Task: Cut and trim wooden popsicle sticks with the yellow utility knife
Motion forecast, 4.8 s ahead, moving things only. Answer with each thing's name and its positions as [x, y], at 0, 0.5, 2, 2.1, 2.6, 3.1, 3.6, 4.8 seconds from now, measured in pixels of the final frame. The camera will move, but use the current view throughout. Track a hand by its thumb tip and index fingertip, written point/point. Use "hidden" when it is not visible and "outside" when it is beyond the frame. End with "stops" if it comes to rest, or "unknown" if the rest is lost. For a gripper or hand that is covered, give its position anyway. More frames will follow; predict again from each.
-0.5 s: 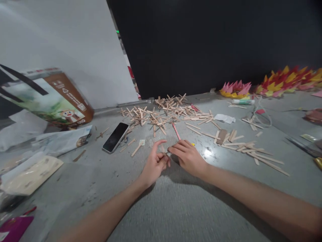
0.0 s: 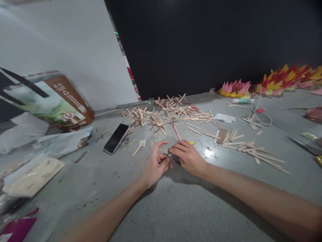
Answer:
short wooden popsicle stick: [165, 151] [164, 150] [166, 152] [165, 152] [166, 150] [164, 149] [161, 147] [160, 145]
left hand: [173, 156]/[168, 144] [172, 154]/[163, 139] [174, 158]/[170, 147] [174, 158]/[169, 144] [174, 157]/[169, 144] [171, 154]/[170, 146] [166, 148]/[167, 155] [162, 148]/[160, 151]

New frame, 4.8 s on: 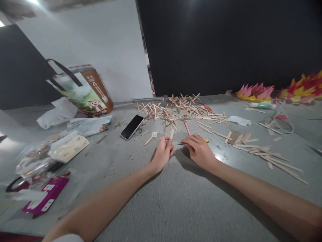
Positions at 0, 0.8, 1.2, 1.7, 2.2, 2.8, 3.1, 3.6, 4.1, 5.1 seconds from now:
yellow utility knife: [194, 142] [188, 156] [191, 142] [191, 146] stops
short wooden popsicle stick: [172, 136] [171, 136] [171, 136] [178, 136] stops
left hand: [173, 138]/[171, 142] [177, 142]/[171, 143] [176, 141]/[171, 143] [177, 141]/[177, 143] [178, 141]/[179, 144] [180, 142]/[180, 146] [179, 143]/[179, 146] [180, 144]/[179, 147] [180, 143]/[180, 151] [179, 142]/[179, 151]
right hand: [187, 143]/[180, 144] [181, 151]/[177, 142] [187, 140]/[186, 134] [187, 146]/[179, 139] [187, 144]/[178, 141] stops

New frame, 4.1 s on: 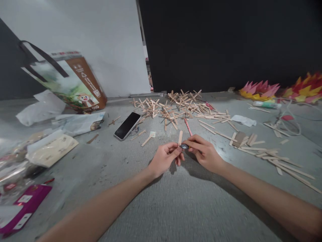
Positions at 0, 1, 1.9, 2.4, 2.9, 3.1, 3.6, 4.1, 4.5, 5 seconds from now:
left hand: [183, 147]/[183, 154] [182, 146]/[182, 155] [184, 148]/[183, 158] [183, 148]/[184, 156] [183, 148]/[183, 158] [185, 149]/[182, 161] [183, 148]/[182, 158] [183, 149]/[182, 161] [184, 149]/[183, 160] [184, 149]/[183, 159]

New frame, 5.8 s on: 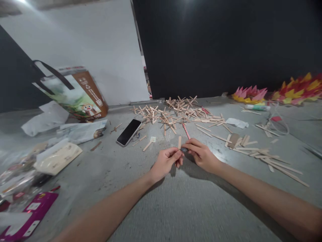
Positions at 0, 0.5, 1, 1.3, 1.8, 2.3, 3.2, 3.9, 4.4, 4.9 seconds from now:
yellow utility knife: [192, 152] [191, 150] [192, 148] [190, 152] [189, 152] [196, 145] [188, 151] stops
short wooden popsicle stick: [180, 143] [178, 142] [176, 142] [175, 142] [175, 142] [174, 142] [171, 142] [165, 139] stops
thin wooden stick piece: hidden hidden [164, 132] [164, 132] [164, 132] [164, 132] [170, 129] [172, 143] stops
left hand: [182, 151]/[183, 159] [181, 150]/[182, 156] [180, 148]/[180, 151] [180, 149]/[175, 152] [180, 149]/[174, 151] [179, 148]/[175, 147] [176, 147]/[172, 145] [172, 144]/[166, 142] stops
right hand: [189, 150]/[181, 149] [188, 150]/[180, 147] [190, 147]/[182, 145] [187, 151]/[179, 149] [186, 152]/[178, 148] [187, 146]/[183, 143] [171, 134]/[168, 132] [177, 147]/[178, 150] [174, 135]/[174, 133] [183, 140]/[182, 139]

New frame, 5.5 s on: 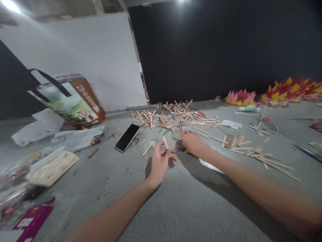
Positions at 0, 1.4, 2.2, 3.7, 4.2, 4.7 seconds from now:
short wooden popsicle stick: [166, 143] [164, 143] [169, 144] [160, 133] [129, 161] [146, 158]
left hand: [173, 147]/[166, 145] [173, 149]/[169, 145] [176, 155]/[167, 140] [221, 164]/[226, 150] unknown
right hand: [186, 138]/[183, 136] [174, 152]/[177, 157] [176, 154]/[176, 154] [161, 135]/[161, 140] [125, 163]/[128, 164] unknown

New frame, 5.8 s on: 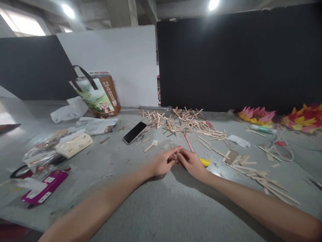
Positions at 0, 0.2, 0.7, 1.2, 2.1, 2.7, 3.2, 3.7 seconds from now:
short wooden popsicle stick: [176, 156] [175, 155] [176, 154] [176, 152] [173, 148] [173, 147] [171, 146] [168, 146]
right hand: [177, 153]/[177, 159] [177, 153]/[177, 157] [179, 153]/[177, 145] [180, 154]/[176, 143] [210, 136]/[210, 135] [193, 136]/[190, 135] [180, 154]/[179, 155] [180, 154]/[179, 155]

